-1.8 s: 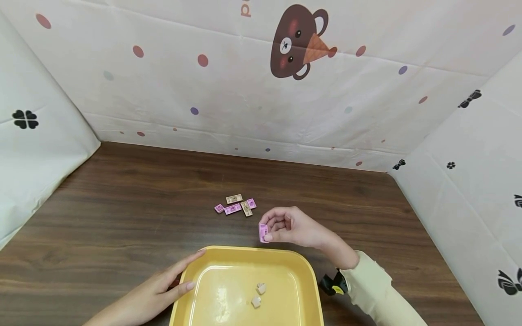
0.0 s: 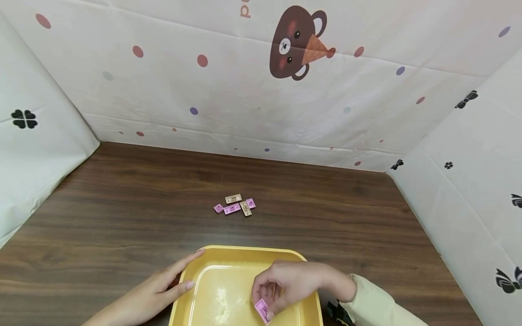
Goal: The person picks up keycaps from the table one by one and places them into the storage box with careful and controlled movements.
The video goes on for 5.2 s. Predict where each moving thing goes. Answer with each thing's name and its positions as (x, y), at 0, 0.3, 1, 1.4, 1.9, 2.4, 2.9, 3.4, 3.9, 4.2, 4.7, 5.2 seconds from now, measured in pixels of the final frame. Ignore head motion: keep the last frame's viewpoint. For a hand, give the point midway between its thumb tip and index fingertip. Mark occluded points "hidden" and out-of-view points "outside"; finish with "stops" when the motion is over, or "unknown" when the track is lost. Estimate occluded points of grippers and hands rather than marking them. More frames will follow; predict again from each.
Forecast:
pink keycap: (263, 311) (265, 318) stops
right hand: (265, 317) (269, 324) outside (266, 325) (258, 317) (253, 303) (247, 290) (248, 271) (250, 252) (251, 242) (255, 227) (256, 209)

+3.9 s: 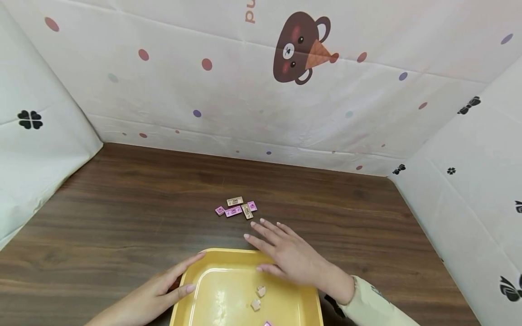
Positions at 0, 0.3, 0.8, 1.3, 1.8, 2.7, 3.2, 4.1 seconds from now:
right hand: (252, 255) (253, 246) (257, 230) (258, 212) (258, 201) (256, 195) (255, 202) (252, 208)

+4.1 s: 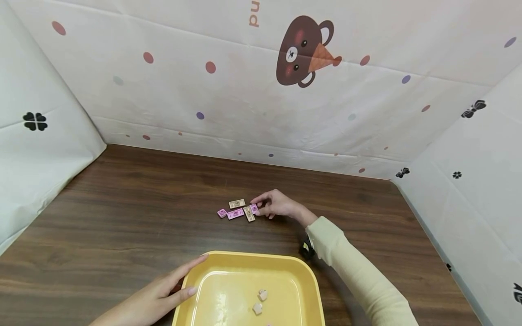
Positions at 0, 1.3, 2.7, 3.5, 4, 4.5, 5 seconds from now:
small pink keycap: (254, 209) (258, 209) (270, 210) (269, 228) (267, 241) (265, 256) (261, 276)
right hand: (254, 210) (255, 211) (270, 212) (267, 232) (266, 244) (264, 261) (261, 281)

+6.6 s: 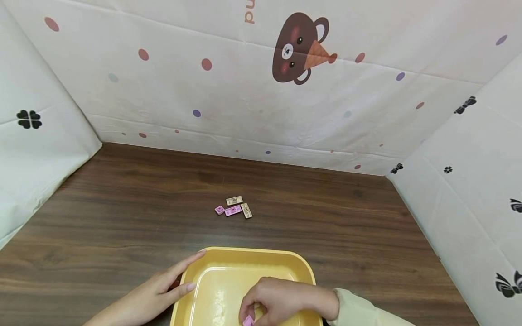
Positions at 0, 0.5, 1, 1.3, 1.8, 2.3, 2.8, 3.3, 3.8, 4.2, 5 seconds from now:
right hand: outside outside outside outside (259, 314) (260, 286) (259, 270) (260, 250) (260, 234) (257, 225) (254, 212)

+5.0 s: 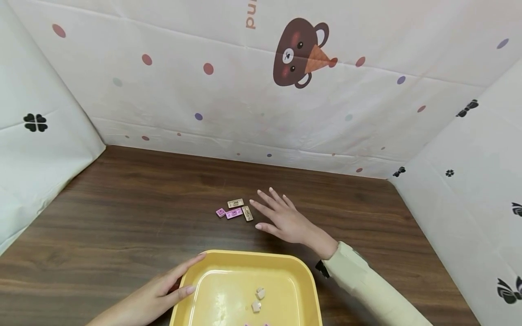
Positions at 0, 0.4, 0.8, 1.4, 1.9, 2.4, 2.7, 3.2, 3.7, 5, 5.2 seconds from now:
long beige keycap: (247, 214) (247, 214) (247, 214) (247, 214) (247, 214) (246, 214) (245, 215) (244, 214) (245, 214) (258, 210) (260, 210)
right hand: (255, 215) (253, 206) (251, 199) (251, 196) (249, 207) (247, 214) (246, 217) (248, 218) (248, 218) (262, 213) (264, 213)

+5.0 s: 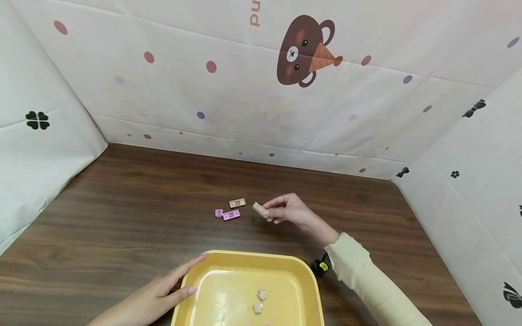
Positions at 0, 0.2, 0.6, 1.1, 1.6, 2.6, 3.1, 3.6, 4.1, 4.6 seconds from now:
long beige keycap: (260, 210) (263, 210) (266, 213) (269, 219) (270, 232) (264, 266) (256, 286) (250, 305) (248, 313) (253, 323)
right hand: (264, 213) (266, 213) (270, 216) (275, 223) (275, 236) (270, 270) (261, 292) (255, 309) (253, 315) (252, 315)

